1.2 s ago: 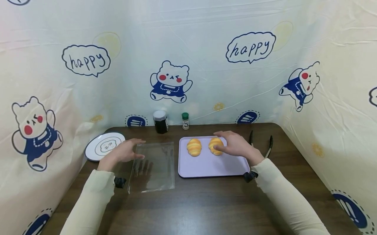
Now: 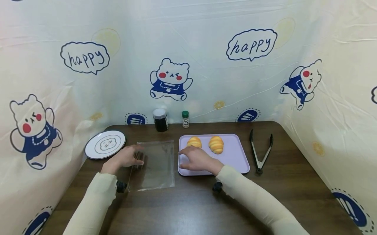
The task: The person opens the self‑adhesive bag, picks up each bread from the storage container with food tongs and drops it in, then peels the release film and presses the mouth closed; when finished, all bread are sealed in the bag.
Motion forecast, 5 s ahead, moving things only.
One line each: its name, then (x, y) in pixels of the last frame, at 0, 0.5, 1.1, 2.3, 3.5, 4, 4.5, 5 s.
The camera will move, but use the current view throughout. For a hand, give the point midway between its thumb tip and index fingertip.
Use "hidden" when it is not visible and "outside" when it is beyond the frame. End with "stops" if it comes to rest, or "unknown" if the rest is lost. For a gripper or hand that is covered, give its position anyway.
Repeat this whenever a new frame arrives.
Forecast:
clear plastic self-adhesive bag: (153, 166) (153, 166) (155, 166) (150, 167) (157, 166) (160, 167) (162, 166) (165, 169)
left hand: (138, 155) (138, 155) (137, 158) (132, 152) (148, 146) (154, 148) (168, 148) (176, 152)
right hand: (173, 160) (166, 165) (165, 172) (168, 163) (178, 149) stops

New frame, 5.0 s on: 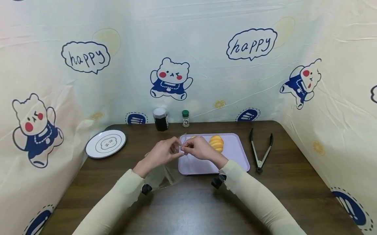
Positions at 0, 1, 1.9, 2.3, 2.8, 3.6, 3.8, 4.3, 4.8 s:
clear plastic self-adhesive bag: (165, 168) (167, 164) stops
left hand: (176, 151) (172, 147) (170, 149) (166, 150) (167, 151) (166, 155) (168, 152) stops

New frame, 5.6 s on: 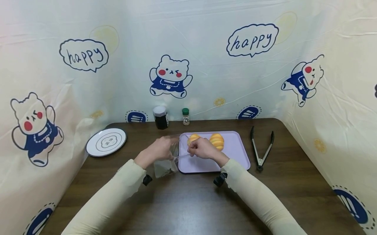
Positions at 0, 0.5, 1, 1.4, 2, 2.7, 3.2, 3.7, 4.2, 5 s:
metal food tongs with black tips: (262, 148) (262, 148) (262, 148) (262, 148) (262, 148) (261, 146) (258, 143) (258, 142) (251, 134) (224, 140)
left hand: (171, 150) (167, 151) (165, 150) (165, 150) (165, 152) (165, 151) (164, 151) stops
right hand: (183, 152) (186, 149) (205, 141) (226, 137) (252, 148) (259, 146) (260, 150) (259, 147) (254, 138) (225, 142)

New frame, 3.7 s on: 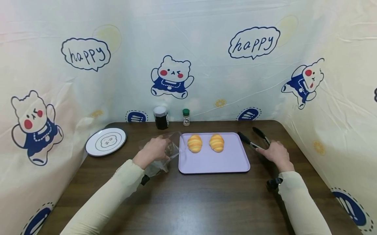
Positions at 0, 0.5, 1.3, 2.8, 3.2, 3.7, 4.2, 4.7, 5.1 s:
metal food tongs with black tips: (258, 144) (252, 136) (225, 141) (219, 143) (218, 143) (218, 138) (212, 136) (203, 145) (203, 147)
small golden croissant bread: (195, 144) (195, 144) (195, 144) (195, 144) (194, 143) (193, 136) (183, 132) (173, 145) (175, 149)
right hand: (259, 149) (254, 140) (225, 143) (217, 144) (216, 144) (218, 141) (213, 139) (204, 146) (204, 148)

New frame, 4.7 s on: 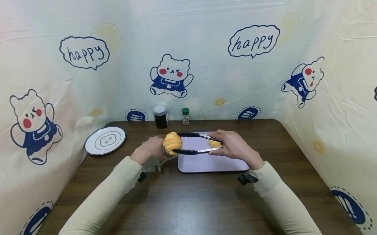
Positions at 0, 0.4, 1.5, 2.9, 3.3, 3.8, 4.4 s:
clear plastic self-adhesive bag: (161, 157) (160, 157) (159, 150) stops
small golden croissant bread: (172, 144) (174, 147) (175, 150) (176, 147) (175, 147) (175, 150) (175, 152)
left hand: (160, 154) (162, 152) (164, 146) (168, 149) (167, 148) stops
right hand: (203, 145) (203, 147) (201, 148) (201, 149) (199, 149) stops

